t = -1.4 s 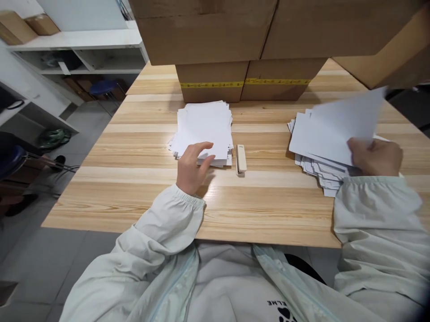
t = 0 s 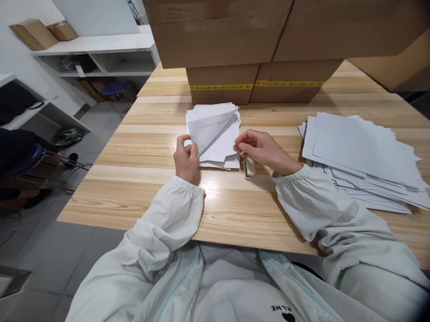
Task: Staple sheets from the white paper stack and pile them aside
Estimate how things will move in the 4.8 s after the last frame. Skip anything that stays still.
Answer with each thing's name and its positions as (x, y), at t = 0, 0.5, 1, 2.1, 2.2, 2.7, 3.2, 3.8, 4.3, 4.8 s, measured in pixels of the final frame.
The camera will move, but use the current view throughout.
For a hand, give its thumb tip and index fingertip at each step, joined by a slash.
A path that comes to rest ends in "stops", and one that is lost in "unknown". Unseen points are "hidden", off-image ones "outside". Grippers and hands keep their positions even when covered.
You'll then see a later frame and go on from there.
white paper sheet: (210, 130) (212, 133) (209, 125) (240, 128) (248, 123) (265, 110) (247, 130) (225, 155) (265, 186) (277, 185)
white paper sheet: (220, 143) (219, 140) (218, 137) (207, 140) (205, 140) (216, 151) (221, 147) (217, 150) (260, 184) (275, 183)
left hand: (195, 145)/(194, 140) (209, 157)/(216, 151) (201, 146)/(206, 144) (201, 158)/(202, 141) (167, 135)/(172, 119) (199, 142)/(209, 137) (199, 141)/(207, 137) (205, 147)/(211, 143) (248, 183)/(246, 178) (258, 172)/(246, 166)
right hand: (239, 146)/(237, 146) (239, 154)/(230, 159) (234, 139)/(231, 143) (247, 132)/(250, 132) (253, 132)/(256, 127) (275, 109)/(269, 124) unknown

